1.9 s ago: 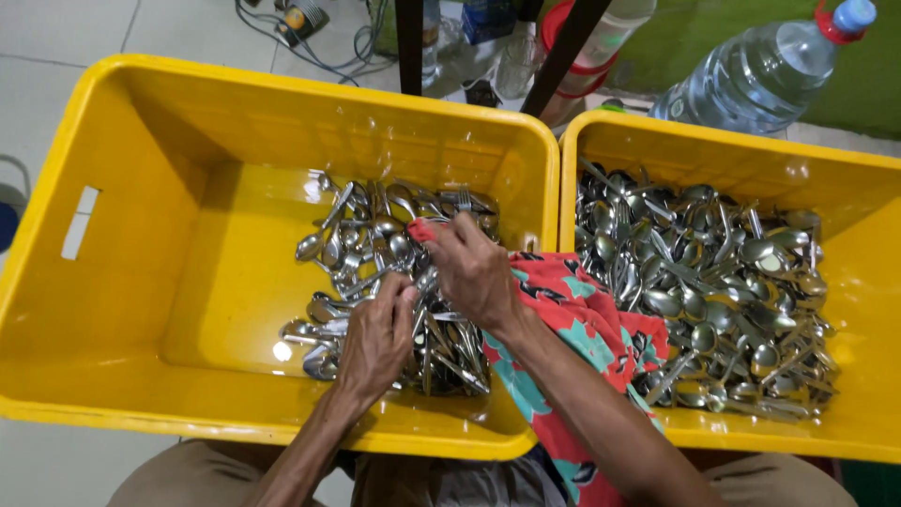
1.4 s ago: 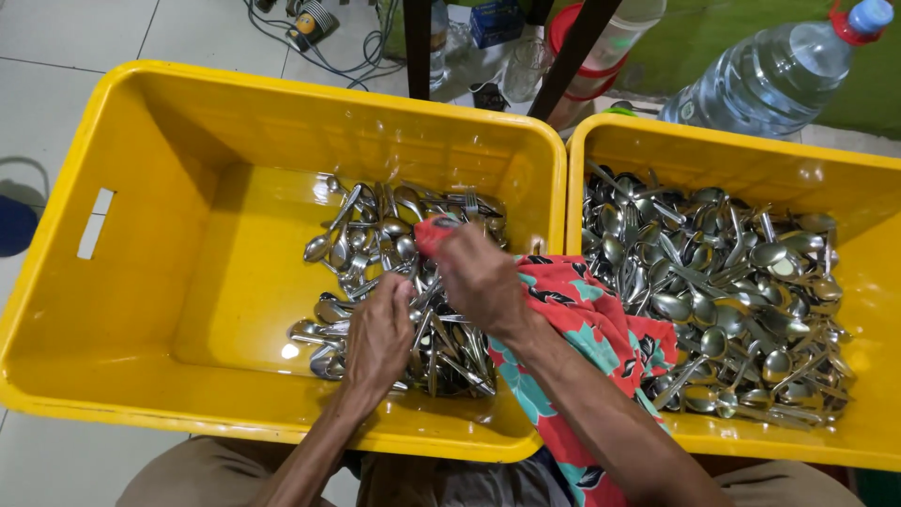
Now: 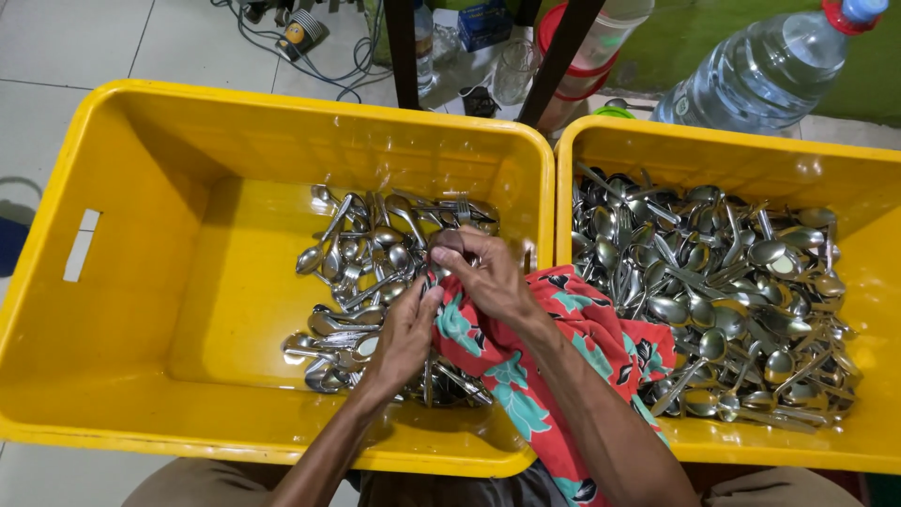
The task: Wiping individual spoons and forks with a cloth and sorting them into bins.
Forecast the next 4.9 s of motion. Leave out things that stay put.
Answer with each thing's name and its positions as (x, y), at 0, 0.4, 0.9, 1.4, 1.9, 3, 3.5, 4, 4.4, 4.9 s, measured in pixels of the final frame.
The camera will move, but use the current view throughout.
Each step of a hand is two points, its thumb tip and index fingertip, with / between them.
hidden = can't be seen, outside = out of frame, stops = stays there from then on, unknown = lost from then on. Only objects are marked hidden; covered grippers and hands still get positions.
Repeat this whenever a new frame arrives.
red floral cloth: (556, 349) (539, 357) (567, 357) (563, 378) (553, 385) (568, 353) (558, 358) (548, 358) (551, 362) (568, 358)
steel spoon: (445, 261) (524, 207) (441, 321) (467, 303) (485, 253) (404, 308) (405, 292) (365, 268) (353, 265) (403, 292)
left hand: (429, 296)/(437, 282) (414, 295)/(421, 318) (405, 300)/(424, 313) (410, 289)/(428, 303) (411, 326)/(419, 338) (405, 306)/(410, 267) (387, 260)/(395, 248) (340, 241)/(350, 248) (332, 250)/(359, 246) (389, 307)/(399, 280)
right hand: (436, 254)/(432, 262) (562, 172)/(548, 179) (437, 340)/(421, 321) (465, 322)/(454, 319) (507, 212)/(495, 215) (411, 274)/(408, 268) (420, 251)/(420, 263) (388, 305)/(396, 286) (404, 298)/(397, 313) (406, 267)/(406, 272)

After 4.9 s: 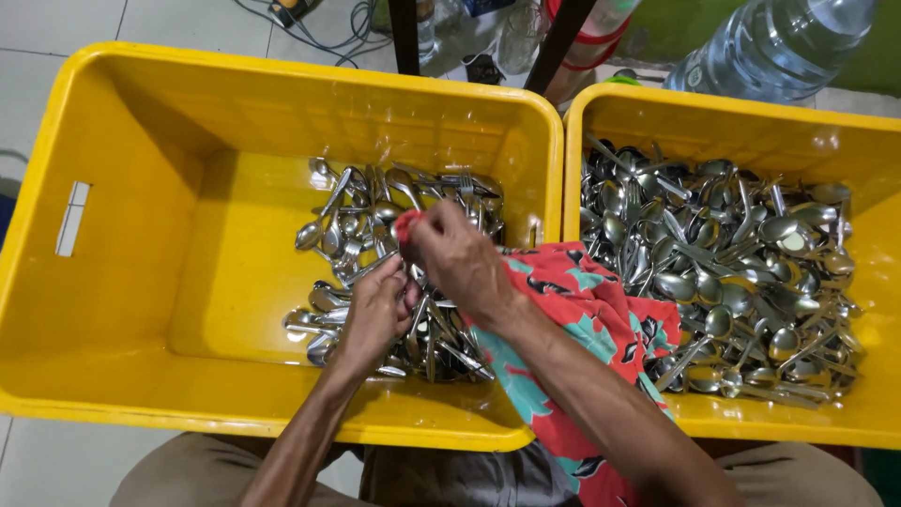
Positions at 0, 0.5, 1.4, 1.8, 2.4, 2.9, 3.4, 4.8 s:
steel spoon: (408, 268) (408, 258) (553, 158) (603, 181) (682, 216) stops
steel spoon: hidden hidden hidden hidden (404, 295) (377, 230) (412, 253) (413, 253)
left hand: (395, 280)/(405, 253) (397, 280)/(404, 259) (518, 200)/(512, 160) (427, 309)/(426, 309) (391, 330)/(392, 335) (352, 260)/(361, 271) (395, 269)/(415, 278) (405, 270)/(419, 280)
right hand: (412, 240)/(412, 244) (441, 210)/(443, 206) (431, 250)/(424, 245) (441, 235)/(440, 242) (460, 211)/(454, 216) (465, 208)/(461, 197) (441, 204)/(444, 206) (425, 212)/(424, 225)

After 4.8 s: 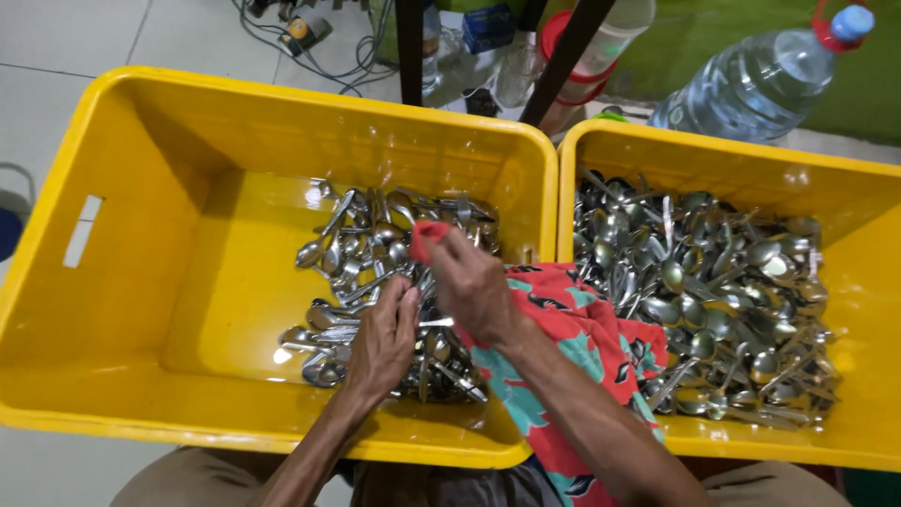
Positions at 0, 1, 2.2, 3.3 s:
red floral cloth: (570, 345) (572, 348) (553, 360) (567, 355)
steel spoon: (417, 279) (414, 264) (441, 266) (434, 309)
left hand: (408, 295)/(421, 304) (393, 295)/(406, 298) (427, 287)/(444, 303) (404, 282)/(420, 294)
right hand: (432, 241)/(429, 253) (463, 221)/(459, 228) (444, 268)/(438, 253) (438, 328)/(422, 308)

